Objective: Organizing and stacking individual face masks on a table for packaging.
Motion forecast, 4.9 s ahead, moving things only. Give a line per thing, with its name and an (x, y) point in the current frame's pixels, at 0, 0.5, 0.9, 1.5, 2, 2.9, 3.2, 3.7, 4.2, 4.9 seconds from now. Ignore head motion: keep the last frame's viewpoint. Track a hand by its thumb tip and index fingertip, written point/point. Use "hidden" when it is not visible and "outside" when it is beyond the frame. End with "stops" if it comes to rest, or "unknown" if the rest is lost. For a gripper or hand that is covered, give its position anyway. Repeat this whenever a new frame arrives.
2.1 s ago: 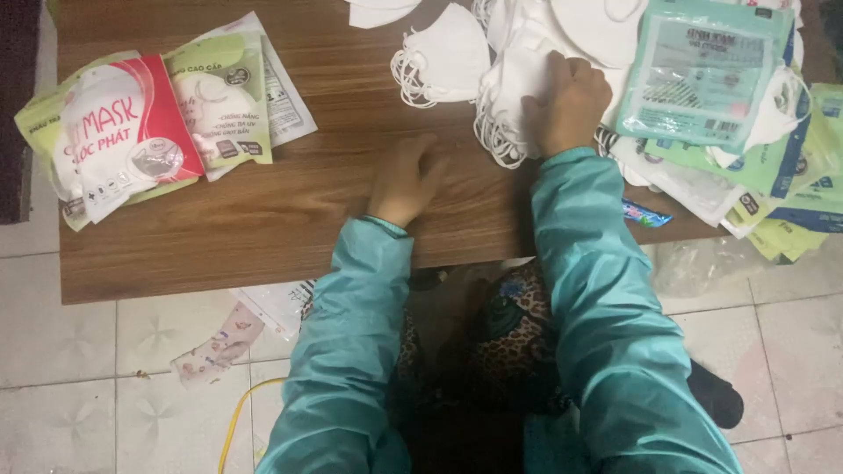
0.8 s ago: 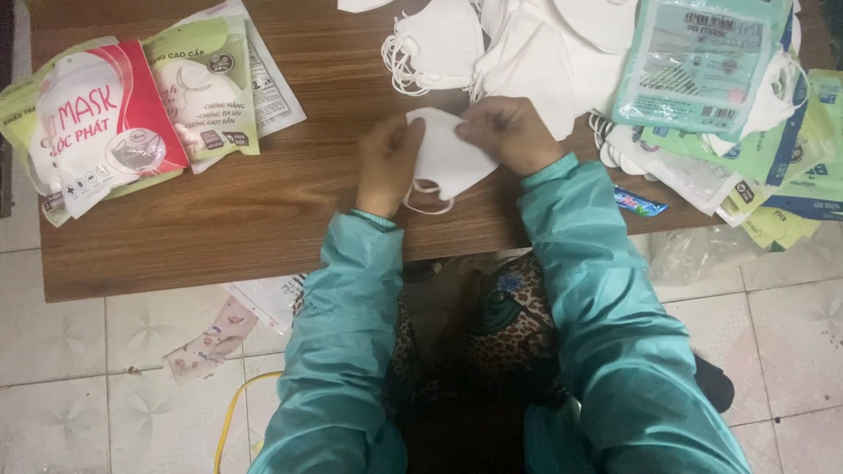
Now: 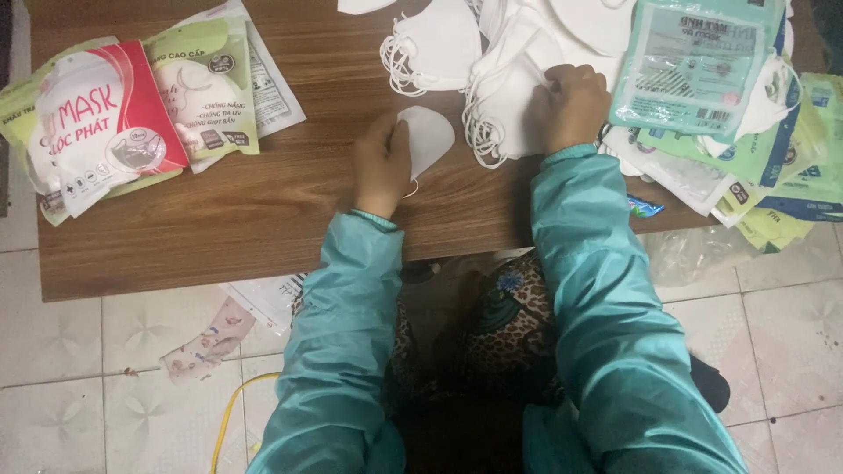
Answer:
white face mask: (516, 105) (516, 105) (516, 105) (516, 105) (515, 102) (510, 108) (502, 105) (494, 111) (458, 155) (433, 142)
left hand: (401, 129)/(405, 114) (404, 127)/(402, 111) (407, 127)/(405, 113) (409, 127)/(405, 112) (410, 127)/(407, 115) (404, 124)/(401, 111) (403, 124)/(400, 112) (398, 121)/(393, 110) (419, 128)/(423, 120) (409, 128)/(404, 113)
right hand: (543, 90)/(547, 79) (545, 84)/(546, 79) (534, 101)/(538, 78) (534, 99)/(540, 75) (535, 99)/(539, 67) (534, 101)/(532, 87) (520, 90)/(522, 70) (505, 99)/(502, 89) (461, 134)/(456, 126) (484, 105)/(484, 98)

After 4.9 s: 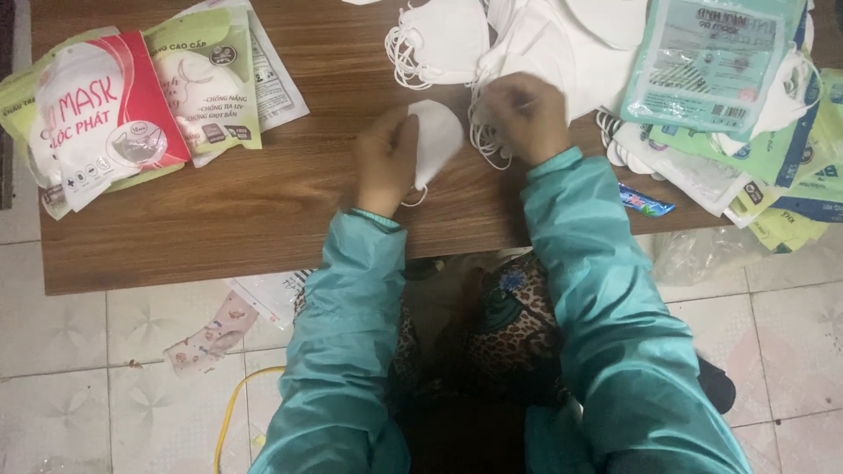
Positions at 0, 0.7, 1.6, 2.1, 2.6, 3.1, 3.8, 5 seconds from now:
white face mask: (529, 66) (513, 104) (454, 155) (450, 152) (436, 135) (417, 122) hidden hidden
white face mask: hidden hidden (534, 76) (534, 76) (519, 98) (504, 103) (453, 155) (439, 144)
left hand: (412, 124)/(408, 108) (406, 122)/(405, 106) (423, 125)/(426, 114) (419, 121)/(425, 113) (409, 121)/(409, 106) (394, 115)/(394, 93) (422, 128)/(424, 112) (414, 125)/(410, 109)
right hand: (489, 100)/(489, 93) (525, 95)/(534, 80) (448, 142)/(452, 128) (445, 136)/(449, 125) (543, 92)/(557, 59) (526, 78)/(532, 73) (458, 123)/(460, 117) (549, 91)/(562, 62)

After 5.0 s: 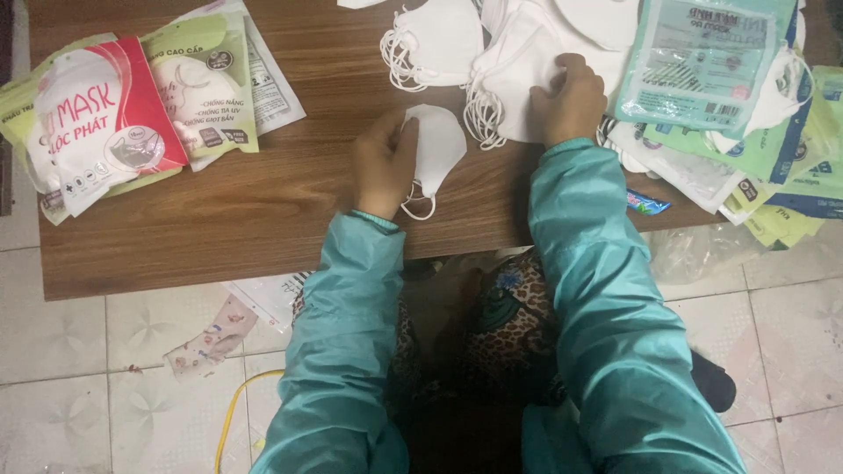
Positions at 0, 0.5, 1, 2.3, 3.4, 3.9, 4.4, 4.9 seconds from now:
white face mask: (436, 145) (431, 144) (419, 140) hidden hidden hidden hidden hidden
white face mask: (522, 92) (524, 85) (487, 123) (437, 143) (433, 141) (429, 140) hidden hidden
white face mask: hidden hidden hidden (529, 63) (516, 84) (508, 108) (467, 139) (442, 148)
right hand: (545, 92)/(558, 63) (544, 72)/(551, 64) (503, 99)/(506, 90) (471, 107)/(467, 106) (534, 93)/(540, 73) (543, 89)/(542, 85) (487, 108)/(484, 97) (458, 119)/(457, 111)

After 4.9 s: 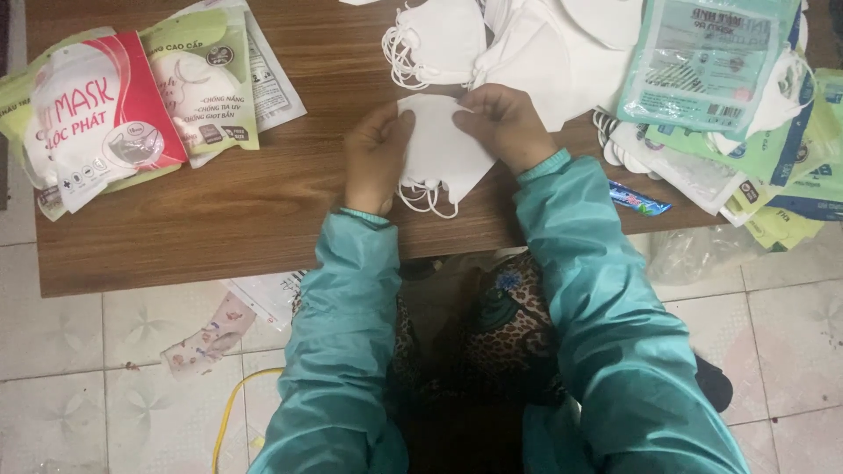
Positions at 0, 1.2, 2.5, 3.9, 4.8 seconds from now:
white face mask: (532, 68) (532, 68) (515, 88) (452, 155) (440, 150)
right hand: (459, 119)/(458, 110) (540, 89)/(557, 53) (534, 96)/(552, 57) (460, 117)/(458, 115) (528, 85)/(546, 55)

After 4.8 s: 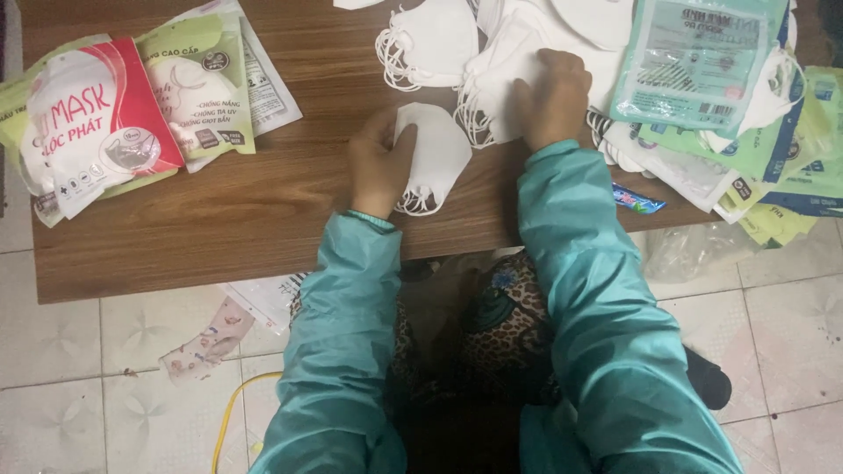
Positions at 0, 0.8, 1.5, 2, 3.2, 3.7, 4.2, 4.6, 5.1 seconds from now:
white face mask: (435, 150) (433, 149) (428, 174) hidden hidden hidden hidden hidden hidden
white face mask: (508, 87) (509, 90) (457, 140) (468, 167) (443, 150) (436, 151) hidden hidden hidden
white face mask: hidden hidden (519, 69) (519, 69) (508, 89) (490, 107) (443, 151) stops
left hand: (411, 132)/(405, 111) (409, 132)/(402, 111) (403, 128)/(407, 110) (391, 108)/(404, 130) (409, 125)/(408, 119) (400, 122)/(399, 119) (399, 116)/(409, 120) (403, 119)/(411, 124) (404, 124)/(405, 119)
right hand: (524, 84)/(541, 54) (537, 76)/(537, 70) (453, 123)/(451, 117) (454, 132)/(449, 123) (521, 93)/(525, 84) (500, 100)/(512, 85) (454, 138)/(452, 128) (447, 145)/(444, 135) (489, 94)/(498, 85)

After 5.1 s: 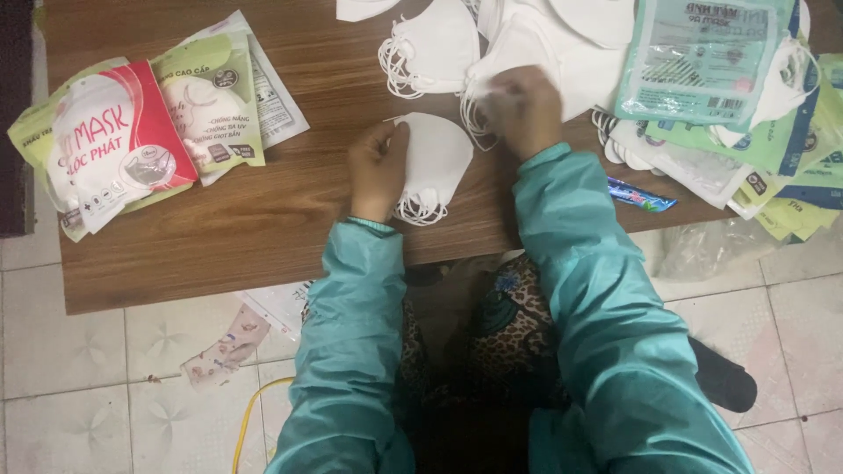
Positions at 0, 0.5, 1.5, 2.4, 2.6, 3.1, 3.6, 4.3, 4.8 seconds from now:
white face mask: (511, 63) (505, 93) (464, 149) (441, 156) (437, 156) (427, 143) (432, 149) stops
white face mask: hidden hidden (510, 71) (510, 71) (510, 71) (510, 71) (510, 71) (510, 71) (497, 91)
left hand: (403, 131)/(404, 126) (404, 131)/(403, 127) (399, 127)/(403, 121) (385, 123)/(403, 126) (381, 121)/(398, 124) (373, 121)/(387, 117) (377, 118)/(395, 121) (395, 126)/(400, 122) (395, 127)/(400, 121)
right hand: (489, 98)/(497, 88) (539, 93)/(539, 79) (473, 118)/(470, 116) (450, 130)/(453, 115) (456, 133)/(458, 122) (465, 112)/(467, 108) (461, 112)/(462, 112) (523, 92)/(541, 64) (523, 90)/(528, 83)

